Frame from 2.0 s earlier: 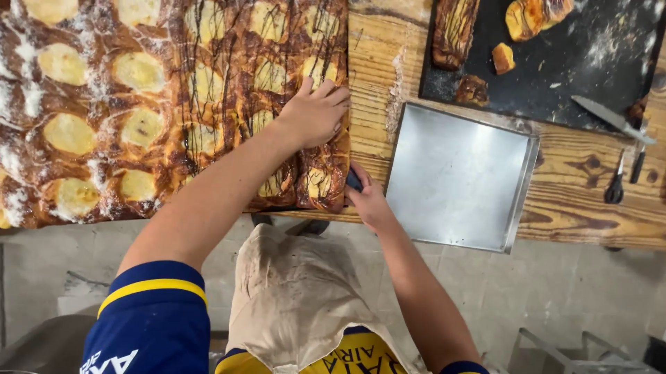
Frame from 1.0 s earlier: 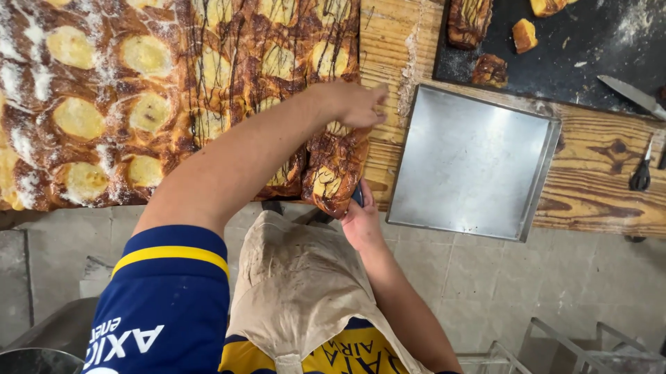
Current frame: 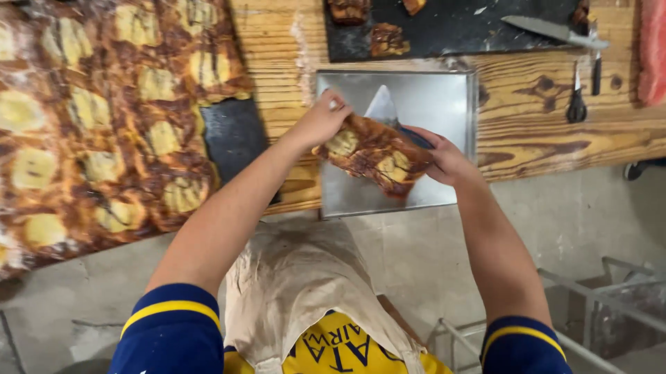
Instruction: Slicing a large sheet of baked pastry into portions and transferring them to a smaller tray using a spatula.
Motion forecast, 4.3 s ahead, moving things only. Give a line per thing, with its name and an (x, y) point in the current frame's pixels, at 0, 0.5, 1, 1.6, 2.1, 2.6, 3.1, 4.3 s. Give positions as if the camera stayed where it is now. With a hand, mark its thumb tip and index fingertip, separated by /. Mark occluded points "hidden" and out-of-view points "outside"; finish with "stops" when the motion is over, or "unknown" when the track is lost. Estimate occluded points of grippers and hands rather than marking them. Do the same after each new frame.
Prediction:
metal spatula with blue handle: (393, 121) (458, 153) (466, 143) (440, 172) (265, 162) (229, 105) (233, 108) (481, 82)
chocolate-drizzled custard pastry square: (398, 168) (406, 141) (461, 94) (457, 102) stops
chocolate-drizzled custard pastry square: (344, 142) (357, 142) (410, 108) (407, 101) stops
chocolate-drizzled custard pastry square: (213, 69) (213, 69) (213, 69) (213, 69) (213, 69) (213, 69) (207, 66) (233, 62)
left hand: (357, 111)/(344, 107) (366, 122)/(333, 118) (404, 89)/(381, 92) (358, 146)/(357, 132) (186, 183)/(183, 167) (117, 102)/(130, 90) (137, 83)/(145, 73) (436, 115)/(431, 74)
right hand: (409, 157)/(404, 130) (469, 177)/(469, 153) (476, 168)/(474, 150) (463, 187)/(451, 173) (278, 180)/(274, 170) (224, 110)/(229, 103) (235, 108)/(232, 104) (478, 108)/(487, 89)

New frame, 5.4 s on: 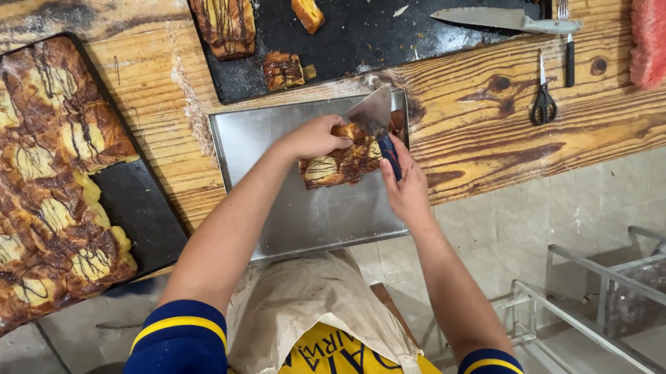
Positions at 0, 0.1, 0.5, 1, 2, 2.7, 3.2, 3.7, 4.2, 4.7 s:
metal spatula with blue handle: (379, 129) (379, 127) (365, 118) (398, 148) (402, 178) (360, 191) (365, 212) (175, 232) (111, 173) (123, 165)
chocolate-drizzled custard pastry square: (325, 164) (325, 164) (323, 171) (295, 184) (313, 142) (327, 149) (327, 132) stops
left hand: (353, 142)/(347, 133) (349, 144)/(346, 136) (341, 155)/(335, 140) (280, 156)/(274, 159) (279, 146)/(274, 137) (302, 142)/(295, 132) (284, 152)/(275, 135) (82, 269)/(71, 253) outside outside
right hand: (384, 160)/(389, 135) (382, 159)/(389, 133) (372, 149)/(378, 123) (399, 182)/(408, 157) (399, 202)/(405, 191) (364, 214)/(368, 201) (374, 238)/(376, 223) (193, 247)/(193, 229) (108, 190)/(123, 177) (122, 163)/(126, 157)

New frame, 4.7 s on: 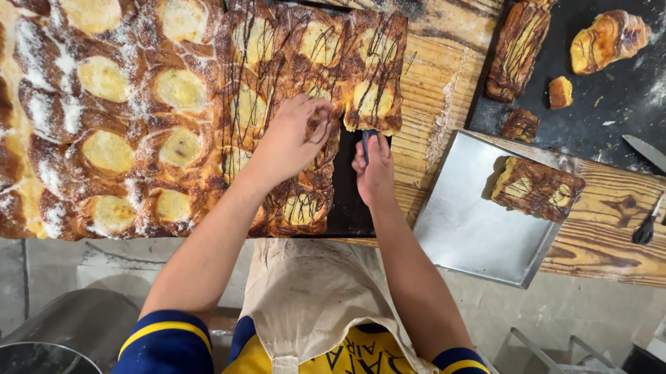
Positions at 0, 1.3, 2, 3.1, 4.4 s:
metal spatula with blue handle: (367, 139) (395, 160) (408, 161) (518, 214) (377, 134)
chocolate-drizzled custard pastry square: (373, 103) (396, 114) (394, 131) (490, 172) (487, 170)
left hand: (323, 128)/(329, 109) (383, 115)/(375, 97) (393, 109)/(380, 108) (468, 195)/(498, 148) (369, 56)/(371, 29)
right hand: (373, 138)/(370, 133) (401, 158)/(397, 145) (411, 171)/(409, 155) (523, 236)/(522, 221) (383, 148)/(377, 151)

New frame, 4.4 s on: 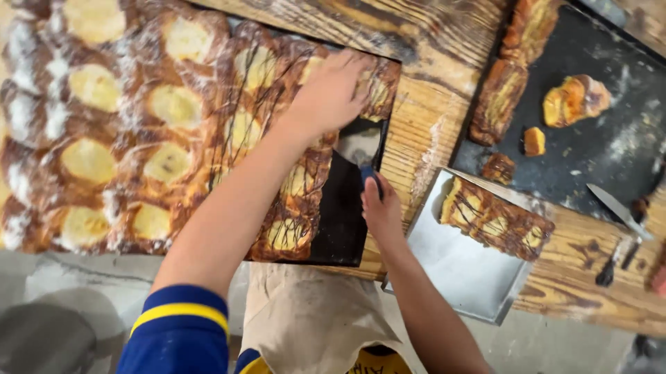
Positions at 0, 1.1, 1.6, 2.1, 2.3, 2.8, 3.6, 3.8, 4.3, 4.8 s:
metal spatula with blue handle: (365, 163) (353, 153) (368, 150) (372, 139) (376, 141) (363, 162) (448, 248) (456, 286) (468, 297) (500, 332)
chocolate-drizzled custard pastry square: (377, 91) (383, 123) (379, 108) (388, 96) (393, 95) (401, 123) (498, 212) (494, 260) (498, 291) (537, 312)
chocolate-drizzled custard pastry square: (310, 70) (310, 70) (310, 70) (322, 89) (326, 87) (346, 94) (408, 215) (415, 270) (435, 304) (454, 284)
left hand: (363, 91)/(367, 66) (414, 97)/(393, 99) (371, 63)/(341, 68) (368, 72)/(342, 69) (369, 66)/(346, 63) (395, 92)/(372, 71) (432, 208)/(436, 187) (423, 261)/(423, 233) (432, 300)/(432, 271) (465, 272)/(465, 260)
right hand: (370, 178)/(364, 179) (355, 161)/(355, 152) (369, 156)/(372, 145) (376, 146)/(377, 133) (379, 147)/(376, 136) (367, 166)/(366, 159) (453, 252)/(457, 238) (460, 289)/(464, 278) (476, 295)/(466, 285) (516, 355)/(509, 337)

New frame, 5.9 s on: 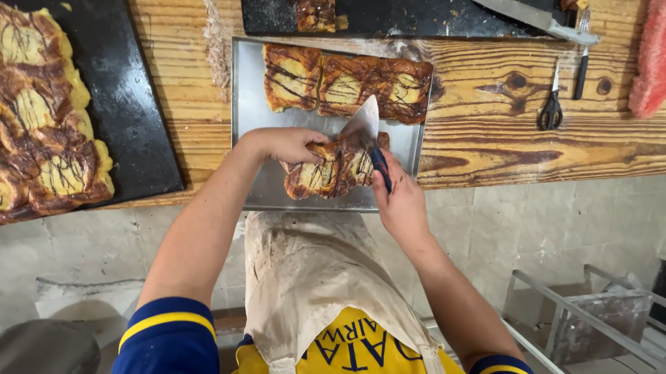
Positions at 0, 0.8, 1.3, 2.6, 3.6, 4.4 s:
metal spatula with blue handle: (369, 139) (363, 142) (377, 149) (371, 186) (74, 45) (109, 72)
chocolate-drizzled custard pastry square: (314, 172) (305, 179) (275, 162) (346, 146) stops
left hand: (321, 160)/(330, 145) (299, 171)/(314, 148) (280, 156)/(283, 130) (211, 207)/(212, 191) outside outside
right hand: (376, 171)/(379, 149) (366, 173)/(372, 153) (380, 183)/(386, 161) (392, 213)/(386, 198) (62, 43)/(86, 40) (103, 71)/(122, 63)

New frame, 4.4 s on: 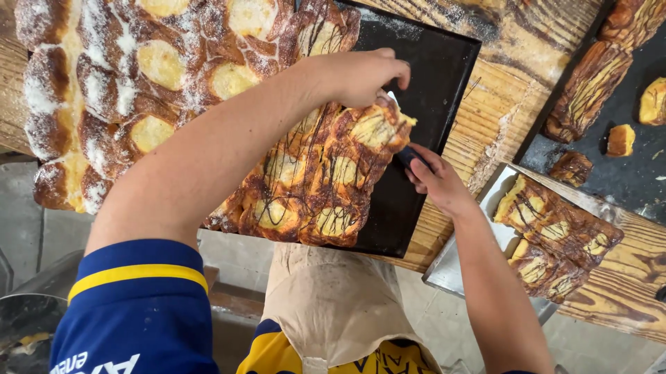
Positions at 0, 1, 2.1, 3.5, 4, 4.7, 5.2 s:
metal spatula with blue handle: (405, 154) (404, 162) (499, 246) (512, 302) (417, 253) (365, 229) (382, 224)
chocolate-drizzled custard pastry square: (376, 129) (382, 131) (457, 220) (503, 248) (497, 251) stops
left hand: (376, 99)/(397, 93) (393, 126)/(402, 116) (487, 213)/(491, 197) (504, 257)/(488, 234) (353, 272)/(351, 257) (308, 258)/(301, 227) (323, 245)/(322, 236)
right hand: (415, 161)/(408, 144) (411, 166)/(405, 153) (516, 249)/(504, 236) (512, 328)/(515, 313) (435, 277)/(434, 260) (375, 231)/(367, 221) (389, 224)/(376, 213)

